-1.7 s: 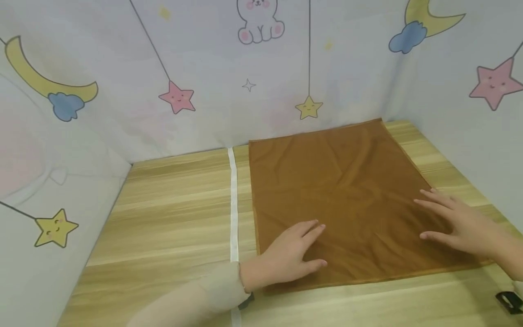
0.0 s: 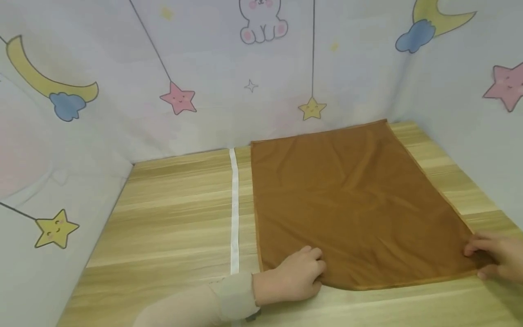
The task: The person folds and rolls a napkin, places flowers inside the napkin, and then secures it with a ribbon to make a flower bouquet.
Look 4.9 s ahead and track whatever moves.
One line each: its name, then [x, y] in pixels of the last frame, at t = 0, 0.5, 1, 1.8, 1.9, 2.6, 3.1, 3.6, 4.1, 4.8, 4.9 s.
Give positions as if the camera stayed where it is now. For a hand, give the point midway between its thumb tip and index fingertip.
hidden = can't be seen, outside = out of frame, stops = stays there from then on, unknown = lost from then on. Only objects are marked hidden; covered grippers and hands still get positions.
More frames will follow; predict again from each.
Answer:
brown cloth napkin: [346, 204] [348, 205] [347, 205] [332, 195] [332, 195] [328, 193] [324, 193] [320, 192] [320, 192] [315, 192] [315, 191]
left hand: [313, 278] [311, 276] [311, 278] [307, 275] [307, 274] [301, 271] [296, 268] [294, 274] [290, 275] [269, 272] [266, 272]
right hand: [462, 265] [462, 260] [460, 235] [434, 183] [428, 177] [394, 148] [375, 137] [365, 131] [362, 128] [351, 126] [348, 125]

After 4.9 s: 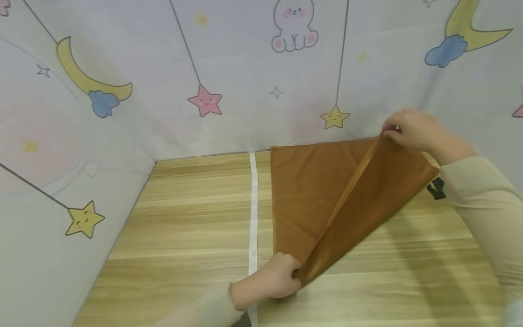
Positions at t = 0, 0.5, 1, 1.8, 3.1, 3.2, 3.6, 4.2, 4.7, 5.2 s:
brown cloth napkin: [340, 199] [332, 199] [328, 198] [318, 196] [318, 190] stops
left hand: [287, 277] [283, 281] [280, 285] [279, 284] [281, 281] [281, 281] [279, 280] [282, 281] [282, 281] [277, 276]
right hand: [375, 135] [354, 132] [333, 131] [305, 129] [286, 149] [286, 150] [284, 152] [281, 152] [278, 150] [281, 168]

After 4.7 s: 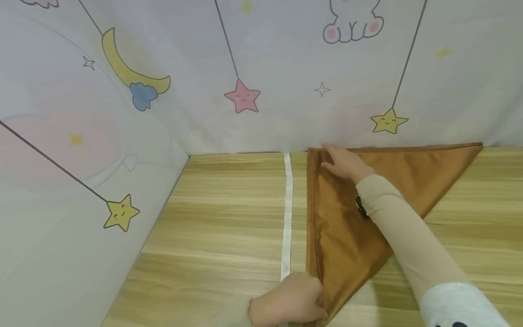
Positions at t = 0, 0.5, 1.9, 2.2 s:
right hand: [317, 155] [319, 176] [311, 169] [324, 156]

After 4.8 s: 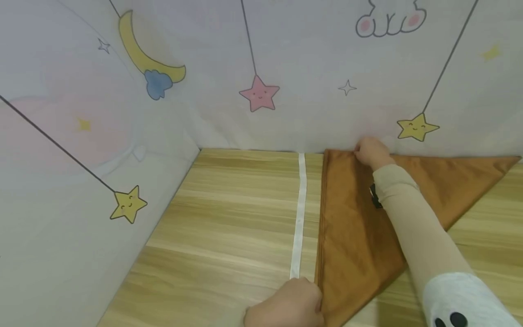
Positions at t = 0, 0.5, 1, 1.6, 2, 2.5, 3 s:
brown cloth napkin: [378, 216] [378, 215] [381, 216] [391, 219] [391, 218] [392, 220] hidden
left hand: [307, 318] [309, 318] [312, 312] outside outside outside unknown
right hand: [350, 153] [350, 154] [344, 160] [349, 217] [348, 297] outside unknown

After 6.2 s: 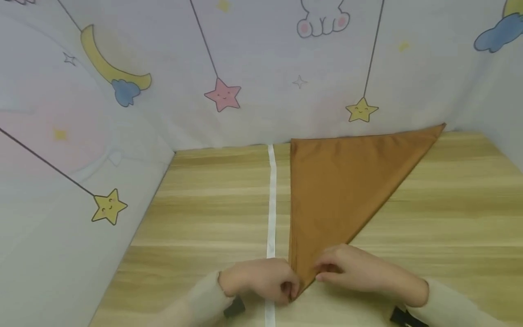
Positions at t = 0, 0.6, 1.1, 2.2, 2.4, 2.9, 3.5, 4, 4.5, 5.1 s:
left hand: [284, 296] [291, 289] [287, 289] [292, 279] [296, 279] [297, 274] [302, 270] [300, 267] [303, 264] [305, 262]
right hand: [309, 273] [295, 293] [298, 289] [304, 288] [305, 287] [309, 285] [307, 280] [314, 276] [312, 275] [313, 271]

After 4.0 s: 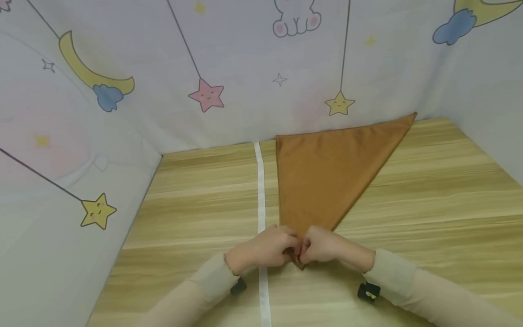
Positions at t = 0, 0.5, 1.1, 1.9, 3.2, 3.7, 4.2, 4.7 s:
left hand: [290, 254] [293, 251] [295, 248] [297, 244] [299, 234] [298, 232] [302, 232] [303, 226]
right hand: [303, 259] [301, 259] [302, 255] [306, 251] [312, 244] [316, 245] [317, 240] [321, 237]

